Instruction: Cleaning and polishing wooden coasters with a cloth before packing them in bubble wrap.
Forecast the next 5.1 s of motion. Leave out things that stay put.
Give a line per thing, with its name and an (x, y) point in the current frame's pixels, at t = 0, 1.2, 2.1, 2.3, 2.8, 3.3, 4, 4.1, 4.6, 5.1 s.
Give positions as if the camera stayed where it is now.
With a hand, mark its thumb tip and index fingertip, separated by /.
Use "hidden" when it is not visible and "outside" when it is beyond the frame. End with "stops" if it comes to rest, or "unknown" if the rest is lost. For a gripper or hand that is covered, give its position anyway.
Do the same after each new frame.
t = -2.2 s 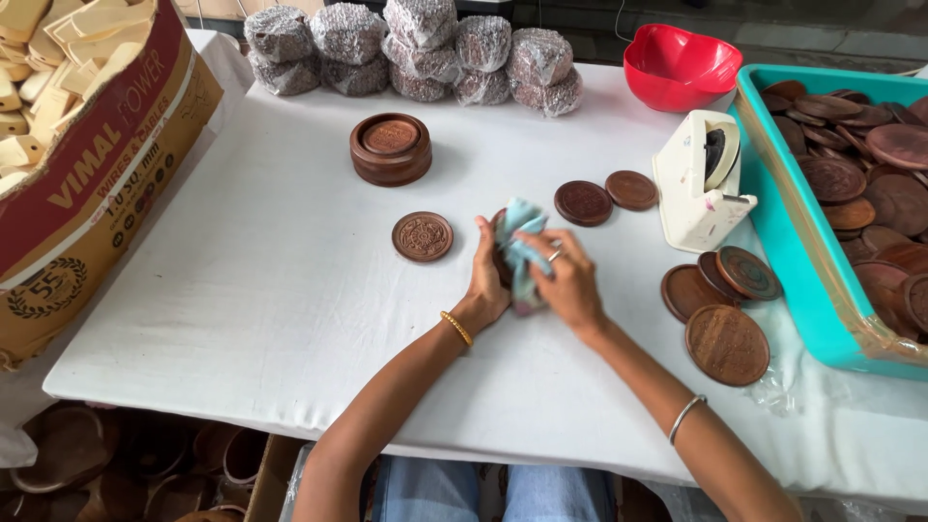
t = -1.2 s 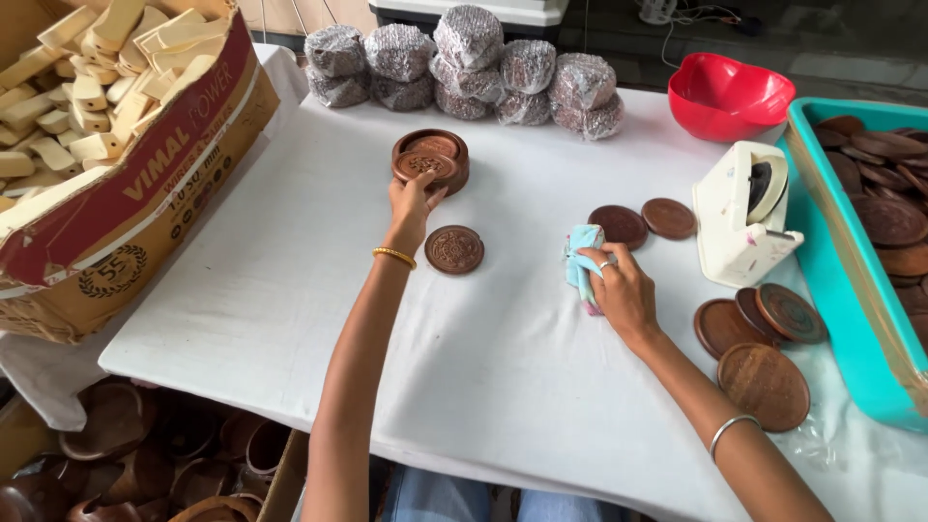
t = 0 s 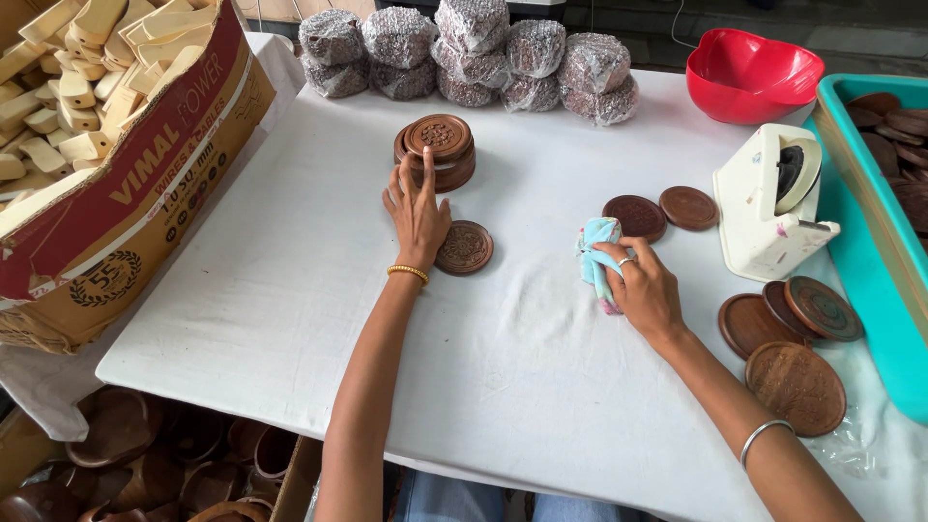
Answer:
light blue patterned cloth: (599, 257) (599, 258) (592, 258) (542, 263) (545, 230) (649, 262) (656, 251) stops
wooden coaster with carved center: (436, 136) (434, 136) (442, 132) (442, 132) (442, 132) (434, 147) (531, 202) (552, 216) (557, 221) (558, 222)
wooden coaster with floral carving: (463, 248) (463, 248) (463, 248) (463, 248) (491, 222) (607, 223) (620, 199) stops
round wooden coaster holder: (436, 157) (436, 157) (436, 157) (436, 157) (436, 157) (436, 167) (528, 222) (550, 235) stops
left hand: (444, 204)/(427, 148) (476, 199)/(453, 168) (463, 209)/(414, 151) (468, 211)/(415, 150) (466, 203)/(409, 153) (468, 182)/(381, 131) (530, 253)/(493, 177) (558, 274)/(514, 186) (565, 262)/(534, 191) (569, 259)/(537, 192)
right hand: (608, 267)/(598, 246) (608, 268)/(599, 248) (603, 270)/(590, 248) (558, 281)/(537, 275) (475, 246)/(468, 226) (579, 236)/(574, 219) (558, 236)/(580, 194) (571, 233)/(598, 193) (575, 225)/(579, 207) (578, 229)/(577, 206)

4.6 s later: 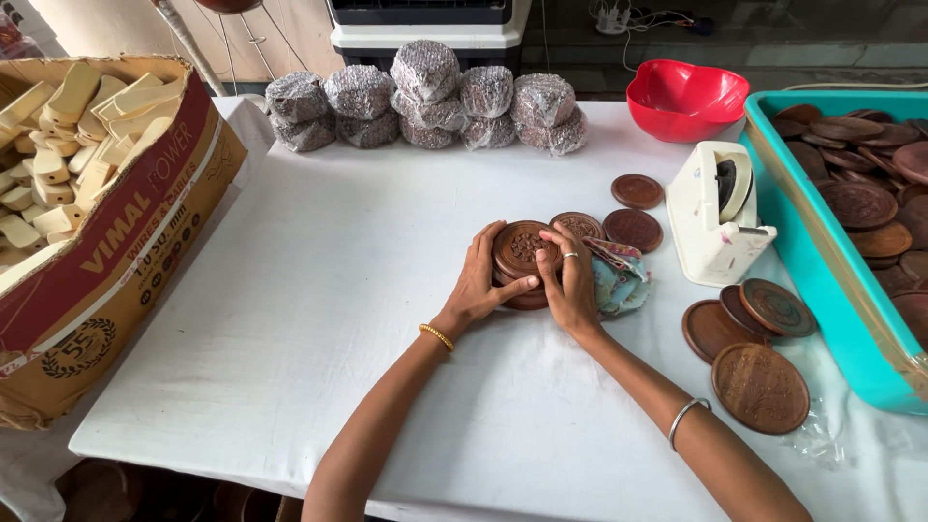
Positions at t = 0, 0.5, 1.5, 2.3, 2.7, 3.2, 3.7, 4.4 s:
wooden coaster with carved center: (526, 248) (528, 249) (532, 229) stops
round wooden coaster holder: (525, 268) (525, 268) (532, 250) stops
bubble wrap sheet: hidden hidden outside outside outside outside (585, 324) (499, 279)
right hand: (540, 251)/(543, 234) (543, 255)/(541, 233) outside outside outside outside (554, 238)/(555, 213) (547, 232)/(545, 225)

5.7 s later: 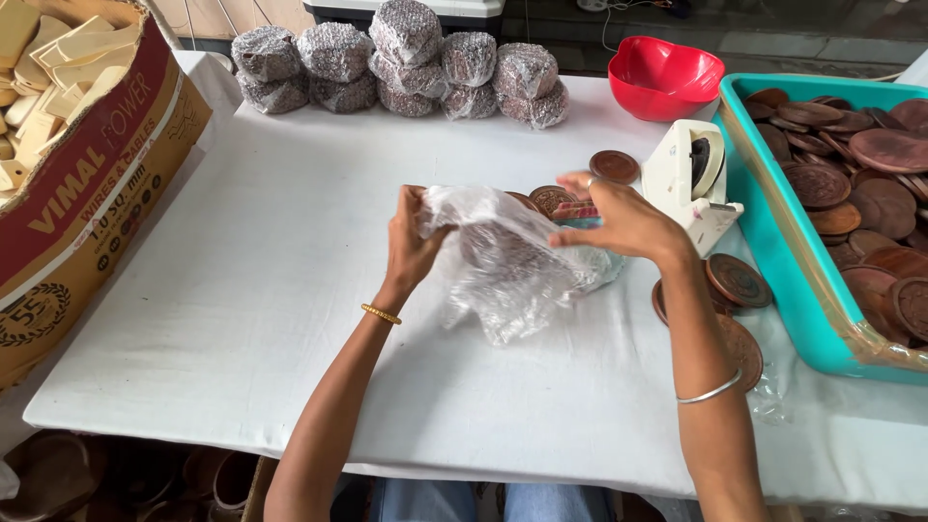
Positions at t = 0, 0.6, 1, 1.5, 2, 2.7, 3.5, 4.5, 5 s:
bubble wrap sheet: (508, 261) (523, 265) (554, 249) (535, 246) (522, 301) (507, 311) (502, 311) (504, 336) (491, 326)
left hand: (454, 221)/(435, 195) (478, 243)/(476, 201) (469, 233)/(450, 239) (422, 210)/(416, 222) (481, 227)/(469, 185) (497, 247)/(489, 237) (500, 251)/(497, 242) (498, 243)/(498, 260) (492, 233)/(493, 260)
right hand: (553, 248)/(560, 188) (531, 216)/(531, 198) (613, 146)/(635, 131) (655, 123)/(661, 123) (570, 203)/(567, 202) (496, 256)/(488, 229) (506, 246)/(505, 229) (510, 223)/(512, 215) (505, 232)/(504, 219)

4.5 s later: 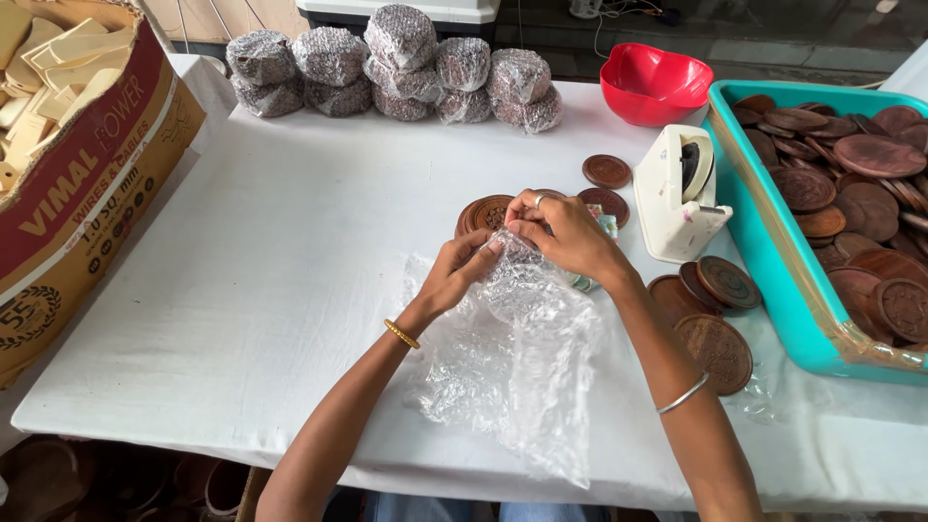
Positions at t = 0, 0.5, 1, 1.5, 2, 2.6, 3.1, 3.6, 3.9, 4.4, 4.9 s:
bubble wrap sheet: (505, 341) (491, 331) (492, 338) (469, 318) (463, 318) (466, 318) (466, 329) (465, 321) (470, 328) stops
left hand: (498, 247)/(498, 264) (492, 237)/(493, 264) (491, 241)/(493, 265) (467, 233)/(465, 239) (461, 235)/(455, 246) (466, 239)/(458, 251) (468, 240)/(461, 256) stops
right hand: (510, 227)/(512, 219) (505, 236)/(504, 223) (508, 252)/(502, 247) (563, 321)/(563, 317) (783, 364)/(781, 358) (779, 348)/(776, 347) (778, 369)/(768, 372) (770, 385)/(773, 375) (764, 380)/(769, 368) (801, 369)/(809, 344) (764, 382)/(788, 356)

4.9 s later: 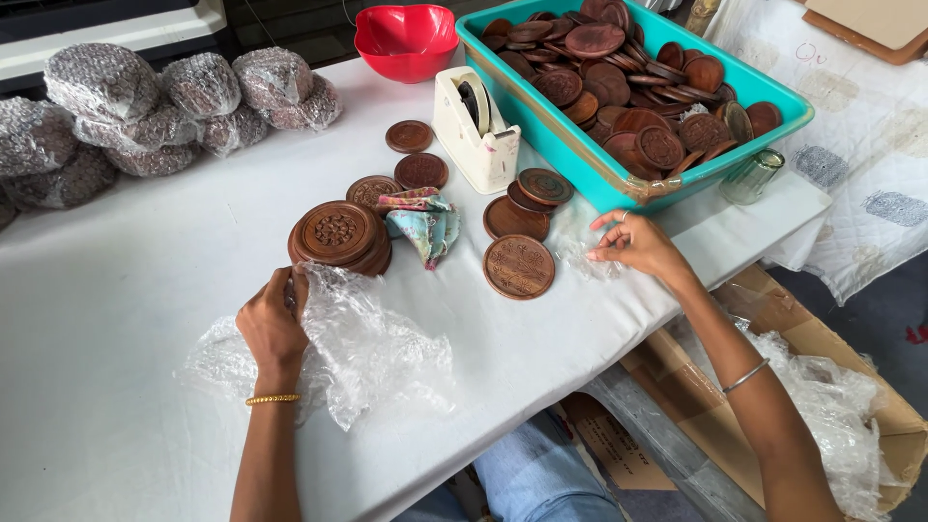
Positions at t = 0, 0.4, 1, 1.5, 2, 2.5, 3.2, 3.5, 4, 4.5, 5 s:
bubble wrap sheet: (342, 349) (340, 349) (341, 349) (348, 345) (363, 347) (377, 325) (396, 306) (401, 300) (404, 318) stops
left hand: (299, 268)/(297, 286) (300, 267)/(297, 289) (302, 266)/(300, 286) (308, 265)/(305, 284) (332, 262)/(322, 267) (354, 267)/(337, 259) (326, 265)/(300, 258) (329, 268)/(308, 262) (358, 262)/(328, 226) (366, 265)/(363, 268) (399, 270)/(355, 220)
right hand: (590, 258)/(596, 229) (596, 245)/(609, 218) (595, 246)/(597, 228) (597, 250)/(615, 207) (392, 268)/(392, 217) (390, 237)/(389, 236) (452, 233)/(451, 222) (444, 203)/(446, 190) (436, 243)/(425, 226) (428, 246)/(421, 243) (416, 254)/(408, 250)

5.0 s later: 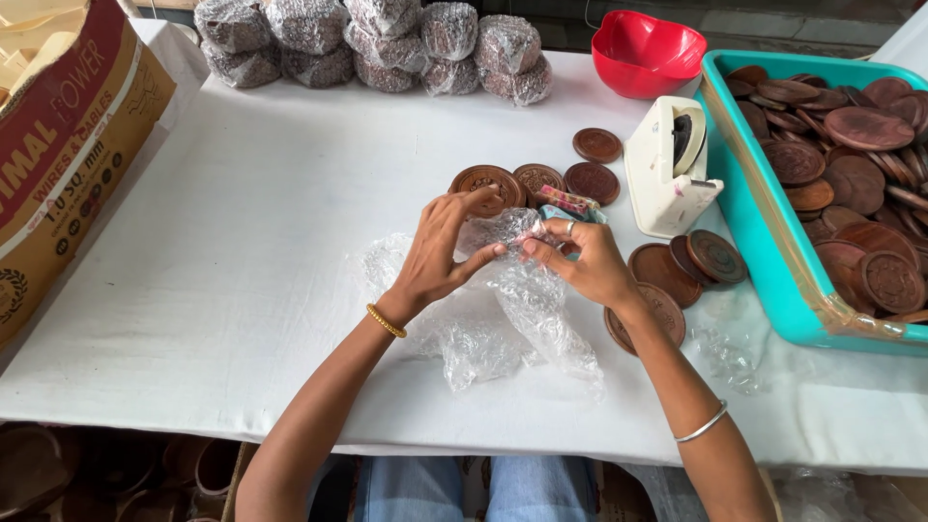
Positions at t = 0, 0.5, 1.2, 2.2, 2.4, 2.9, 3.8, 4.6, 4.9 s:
bubble wrap sheet: (490, 302) (488, 304) (484, 303) (422, 304) (426, 309) (411, 309) (452, 315) (476, 303) (499, 318)
left hand: (506, 252)/(492, 192) (495, 240)/(493, 225) (484, 231)/(483, 218) (402, 201)/(408, 184) (397, 198)/(415, 194) (431, 218)/(427, 205) (489, 248)/(495, 226) (476, 240)/(470, 228) (476, 231)/(478, 236)
right hand: (529, 247)/(524, 241) (527, 266)/(510, 236) (516, 250)/(519, 240) (556, 233)/(572, 211) (599, 242)/(597, 232) (697, 334)/(706, 316) (524, 275)/(535, 256) (560, 242)/(554, 240) (565, 237)/(557, 243)

